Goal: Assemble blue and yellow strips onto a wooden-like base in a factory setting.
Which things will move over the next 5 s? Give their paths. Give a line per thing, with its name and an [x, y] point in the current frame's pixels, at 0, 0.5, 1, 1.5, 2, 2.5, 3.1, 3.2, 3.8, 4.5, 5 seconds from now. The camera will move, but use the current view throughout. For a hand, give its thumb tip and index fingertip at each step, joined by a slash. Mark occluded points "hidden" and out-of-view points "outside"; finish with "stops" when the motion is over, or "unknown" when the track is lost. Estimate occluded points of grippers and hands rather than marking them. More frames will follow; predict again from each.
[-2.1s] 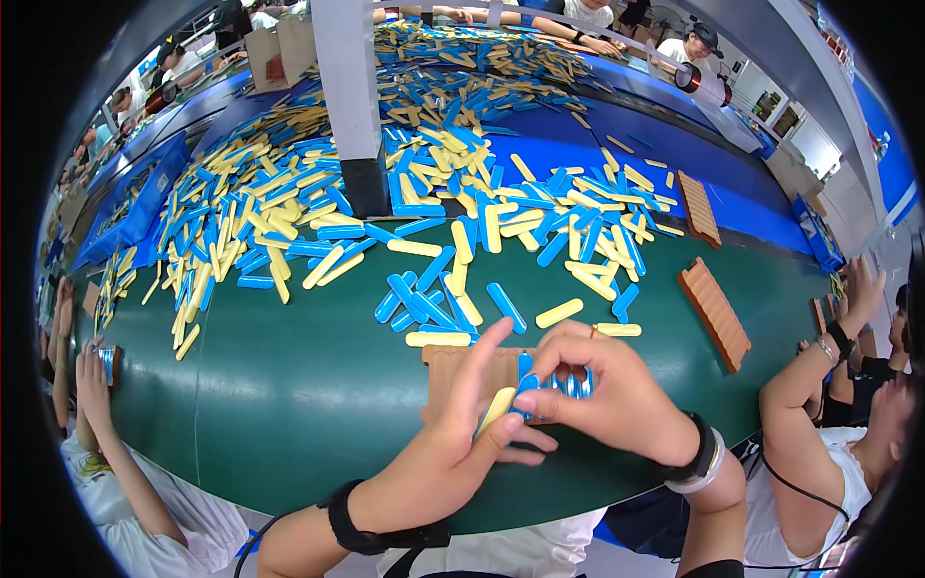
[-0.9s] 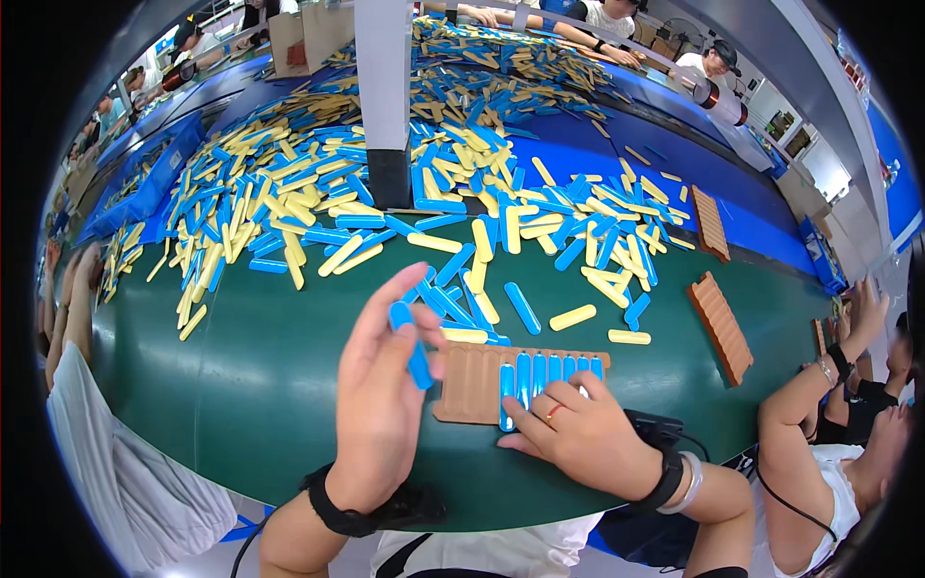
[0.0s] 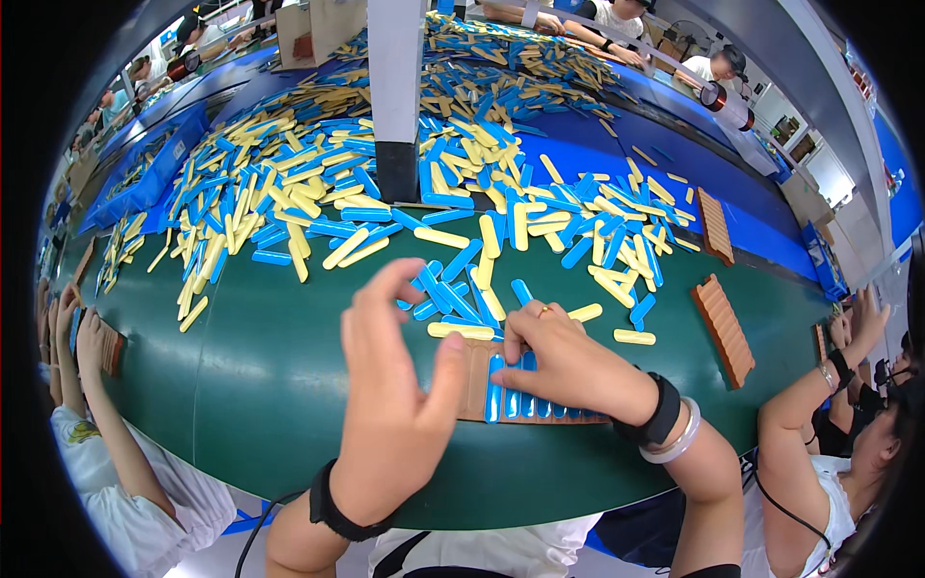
brown grooved tray: [532, 387] [532, 387] [532, 387] [532, 387] [532, 387] [532, 387] [532, 387] [532, 387] [523, 384] [536, 382] [567, 430]
small bunch of blue and yellow strips: hidden hidden [486, 306] [406, 279] [446, 290] [438, 280] [407, 289] [408, 287] [427, 306] [426, 298] [438, 313]
blue and yellow strip: hidden hidden hidden [501, 356] [481, 379] stops
blue and yellow strip: hidden hidden hidden hidden hidden [509, 329] [462, 379] stops
left hand: [443, 340]/[408, 269] [440, 335]/[411, 269] [501, 337]/[506, 316] [413, 295]/[428, 301] [450, 327]/[447, 313] [452, 322]/[445, 328] [411, 308]/[431, 313] [413, 304]/[432, 309] [433, 323]/[447, 332] [438, 319]/[450, 322] [458, 337]/[464, 333]
right hand: [503, 381]/[518, 357] [487, 301]/[506, 285] [491, 338]/[481, 326] [543, 400]/[514, 363] [479, 423]/[499, 377] [511, 309]/[525, 313] [459, 369]/[492, 347] [463, 349]/[492, 341] [537, 402]/[531, 381] [571, 429]/[572, 350] [591, 471]/[598, 401]

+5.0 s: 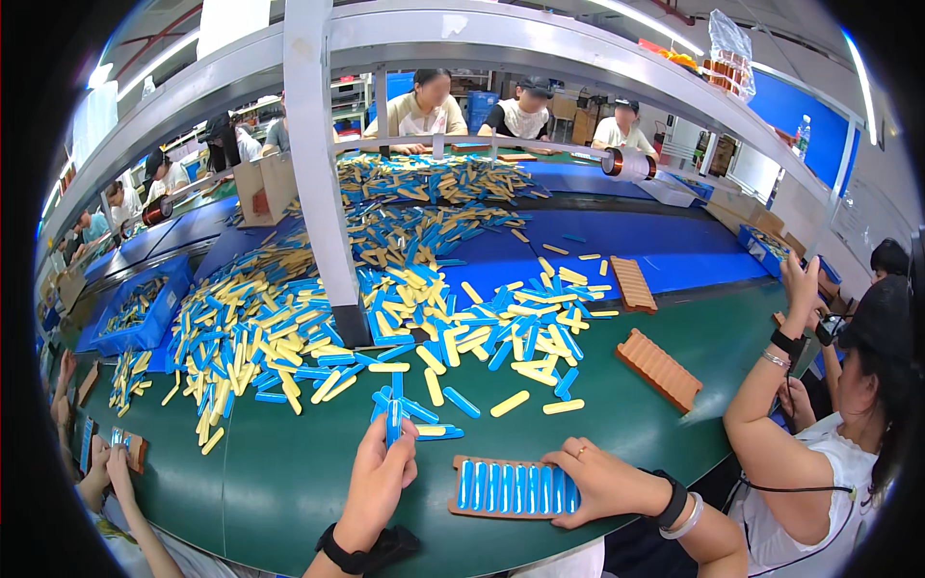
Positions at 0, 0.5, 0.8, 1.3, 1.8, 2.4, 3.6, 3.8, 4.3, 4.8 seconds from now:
brown grooved tray: [516, 488] [628, 438] [641, 413] [636, 401] stops
brown grooved tray: [659, 370] [659, 370] [659, 370] [659, 370] [650, 368] [673, 349] [438, 479] [435, 482] stops
small bunch of blue and yellow strips: [393, 420] [400, 424] [409, 427] [400, 424] [396, 419] [429, 424] hidden hidden hidden hidden
left hand: [410, 434]/[415, 432] [403, 445]/[417, 436] [412, 444]/[427, 442] [405, 438]/[417, 438] [399, 435]/[411, 434] [433, 431]/[441, 444] [414, 359]/[388, 347] [459, 315]/[404, 311] [479, 328]/[455, 314] [465, 296]/[466, 301]
right hand: [558, 520]/[546, 464] [642, 484]/[653, 429] [646, 457]/[661, 407] [663, 390]/[675, 367] [647, 385]/[663, 358] [669, 366]/[684, 347] [450, 503]/[441, 445] [444, 508]/[440, 449] [437, 511]/[439, 461] [440, 509]/[433, 452]

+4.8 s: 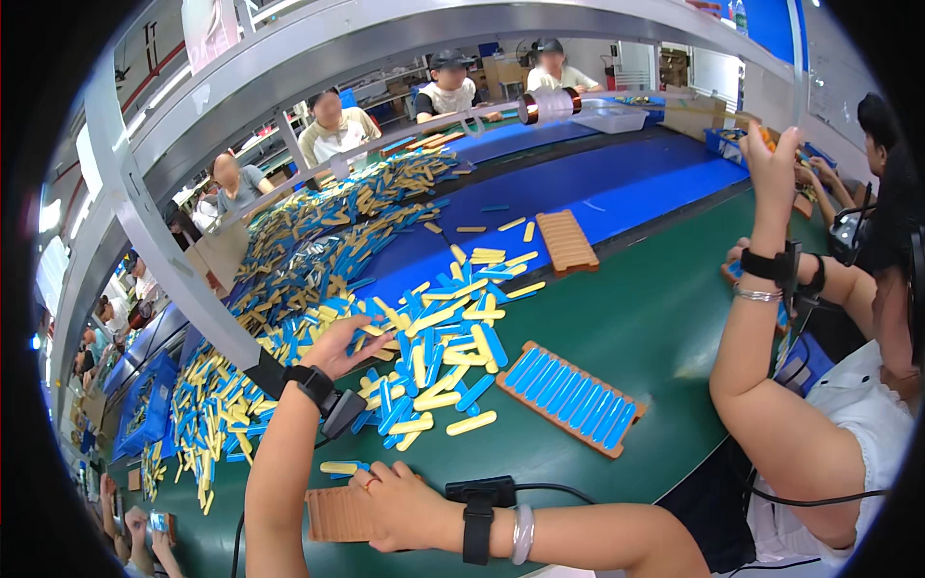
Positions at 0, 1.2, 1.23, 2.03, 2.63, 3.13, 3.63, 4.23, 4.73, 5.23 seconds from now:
bunch of blue and yellow strips: [370, 331] [266, 479] [270, 482] [280, 481] [284, 484] [304, 516] [285, 487] [285, 497] [284, 489] [299, 502]
blue and yellow strip: hidden [337, 511] [339, 511] [314, 512] stops
blue and yellow strip: hidden hidden hidden [308, 489] [336, 513] [331, 513] stops
blue and yellow strip: hidden hidden hidden hidden hidden [286, 512] [337, 513] stops
blue and yellow strip: hidden hidden hidden hidden hidden hidden [287, 484] [303, 495] [351, 497] [355, 511]
left hand: [369, 318]/[376, 322] [270, 484]/[272, 462] [274, 488]/[277, 464] [282, 484]/[299, 478] [286, 491]/[295, 483] [302, 526]/[321, 501] [292, 496]/[299, 496] [294, 510]/[306, 502] [293, 506]/[303, 498] [301, 512]/[317, 498]
right hand: [381, 539]/[363, 485] [318, 500]/[321, 471] [322, 502]/[325, 473] [309, 464]/[322, 470] [360, 524]/[345, 513] [301, 514]/[314, 511] [352, 506]/[368, 495] [316, 480]/[328, 482] [357, 509]/[352, 490] [373, 522]/[357, 500]

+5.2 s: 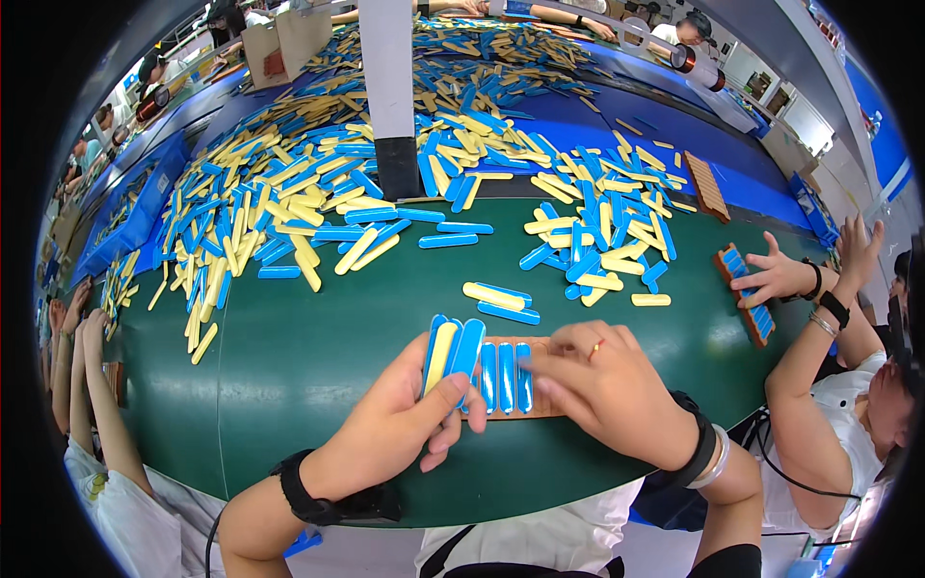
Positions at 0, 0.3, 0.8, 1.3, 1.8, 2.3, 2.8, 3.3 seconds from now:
bunch of blue and yellow strips: [449, 357] [472, 393] [471, 373] [469, 378] [491, 396] [485, 384] [498, 408] [504, 406]
blue and yellow strip: [467, 354] [510, 389] [540, 376] stops
blue and yellow strip: hidden hidden hidden [544, 357] [558, 376] stops
blue and yellow strip: hidden hidden hidden hidden [497, 395] [576, 359] [573, 367] [571, 375]
blue and yellow strip: hidden hidden hidden hidden hidden hidden [519, 397] [584, 382]
left hand: [466, 375]/[475, 353] [496, 410]/[503, 363] [476, 408]/[495, 385] [487, 407]/[495, 396] [492, 417]/[510, 417] [487, 409]/[503, 414] [497, 426]/[505, 443] [496, 421]/[507, 449]
right hand: [543, 393]/[531, 362] [510, 384]/[510, 373] [539, 367]/[551, 336] [533, 379]/[547, 366] [540, 348]/[541, 337] [596, 378]/[599, 356] [547, 383]/[540, 381] [583, 377]/[590, 336]

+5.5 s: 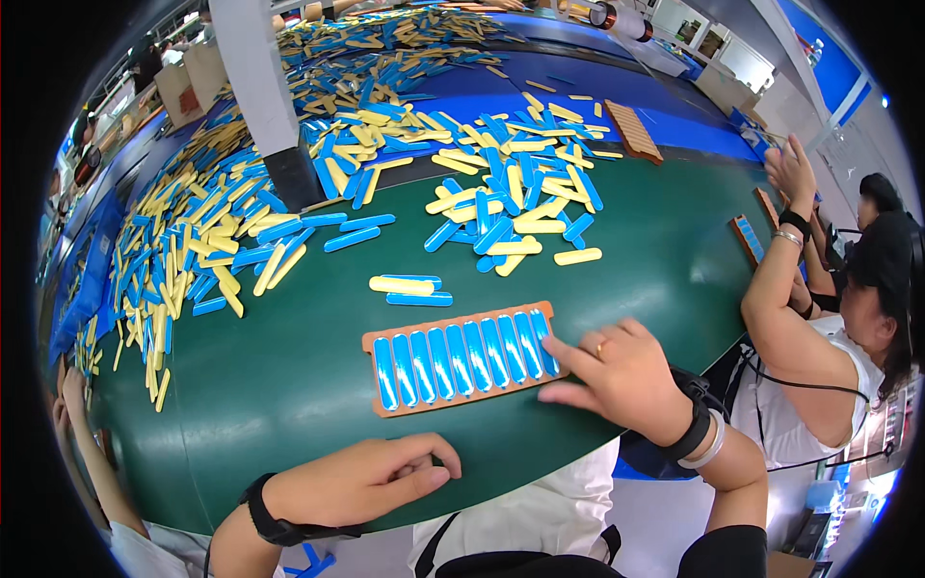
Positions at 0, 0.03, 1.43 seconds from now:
brown grooved tray: [464, 358] [467, 358] [629, 335]
left hand: [444, 478]/[450, 479] [442, 478]/[448, 479] [583, 403]/[568, 356]
right hand: [551, 389]/[560, 351] [551, 384]/[562, 344] [624, 447]/[617, 406]

